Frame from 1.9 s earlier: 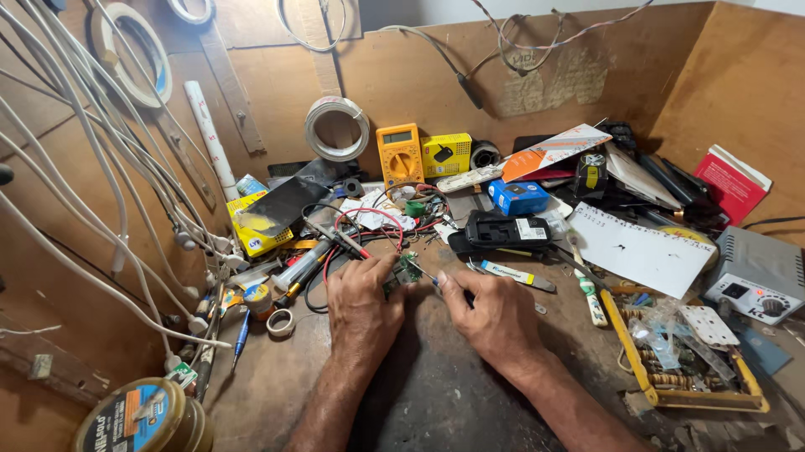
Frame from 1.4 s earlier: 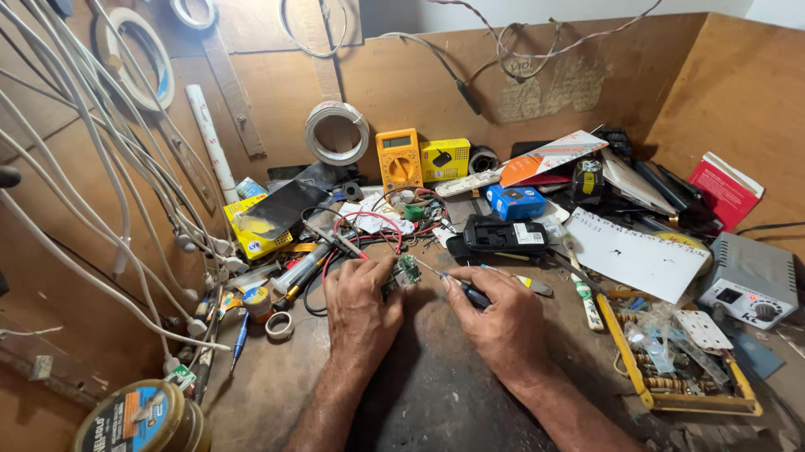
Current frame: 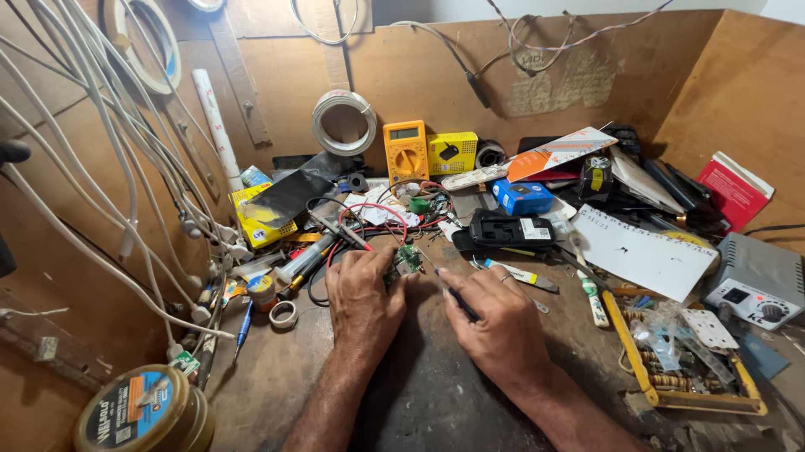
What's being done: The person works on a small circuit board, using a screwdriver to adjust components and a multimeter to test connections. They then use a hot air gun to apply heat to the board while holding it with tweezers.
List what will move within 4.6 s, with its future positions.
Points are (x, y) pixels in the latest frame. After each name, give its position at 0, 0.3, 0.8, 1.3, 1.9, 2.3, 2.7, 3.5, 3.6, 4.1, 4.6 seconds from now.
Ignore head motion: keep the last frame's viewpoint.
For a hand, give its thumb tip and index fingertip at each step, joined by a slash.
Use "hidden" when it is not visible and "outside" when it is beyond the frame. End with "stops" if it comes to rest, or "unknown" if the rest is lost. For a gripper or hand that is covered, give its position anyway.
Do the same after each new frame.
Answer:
small green circuit board: (404, 264) (404, 265) (403, 267) (405, 267) (415, 269) (452, 292) (439, 309) (439, 309) (439, 309) (473, 299) (478, 312)
dark-handled screwdriver: (453, 294) (444, 297) (459, 287) (453, 286) (515, 278) (538, 281) (547, 285) (542, 294) (514, 292) (505, 286) hidden
left hand: (409, 280)/(395, 251) (402, 281)/(396, 249) (410, 283)/(396, 249) (409, 281)/(396, 248) (422, 285)/(407, 251) (466, 312)/(447, 275) (367, 292)/(370, 287) (377, 287)/(364, 286) (410, 287)/(413, 284) (465, 300)/(461, 295) (457, 292)/(456, 290)
right hand: (447, 299)/(442, 273) (441, 304)/(436, 280) (452, 282)/(448, 270) (449, 283)/(444, 276) (510, 269)/(509, 265) (530, 271)/(535, 272) (541, 274)/(544, 272) (520, 272)/(521, 260) (485, 287)/(486, 263) (488, 294)/(490, 270) (498, 290)/(496, 291)

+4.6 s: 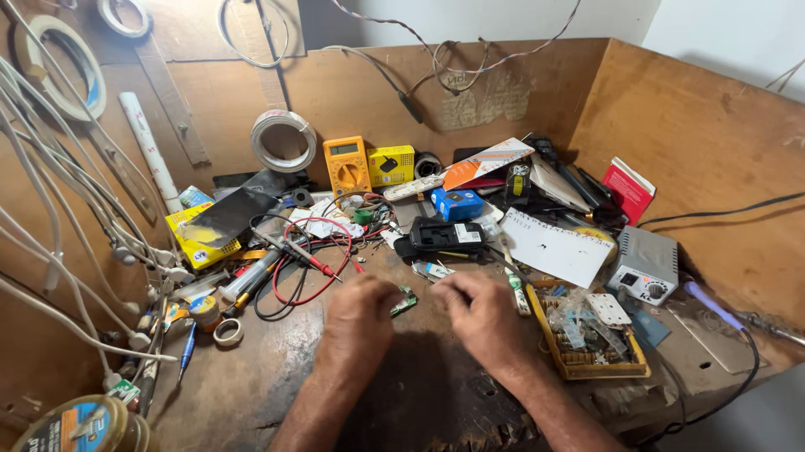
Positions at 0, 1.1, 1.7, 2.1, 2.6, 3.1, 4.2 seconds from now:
purple soldering iron: (709, 303) (709, 303) (675, 307) (479, 302) (473, 309) stops
left hand: (399, 296)/(399, 293) (530, 274)/(521, 270) (416, 297)/(410, 298) (406, 302)/(398, 309) stops
right hand: (437, 291)/(436, 292) (709, 305)/(696, 303) (638, 283)/(659, 285) (458, 297)/(453, 290) (450, 306)/(447, 300) (448, 309)/(446, 302) (454, 304)/(451, 299)

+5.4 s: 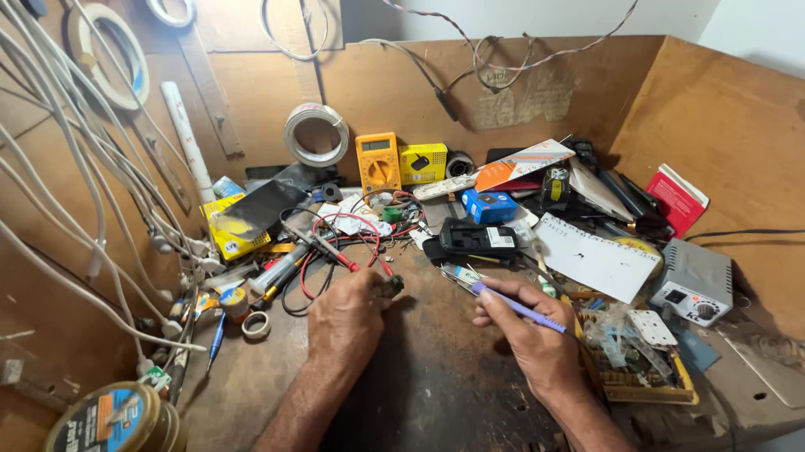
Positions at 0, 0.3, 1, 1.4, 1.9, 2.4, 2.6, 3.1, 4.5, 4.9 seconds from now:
small green circuit board: (385, 288) (377, 279) (370, 276) stops
purple soldering iron: (512, 305) (471, 273) (455, 289) (450, 291) stops
left hand: (386, 300)/(379, 285) (368, 282)/(374, 263) (385, 288)/(364, 261) (384, 289)/(362, 261) (385, 290)/(365, 261) (398, 292)/(374, 264) (399, 297)/(375, 264) (390, 291)/(370, 263) stops
right hand: (487, 297)/(480, 284) (448, 264)/(440, 255) (428, 279)/(428, 274) (425, 285)/(425, 279) (423, 287)/(422, 278) (425, 284)/(425, 276) (424, 283)/(426, 276) (426, 284)/(428, 276) (420, 290)/(420, 279) (422, 287)/(422, 279)

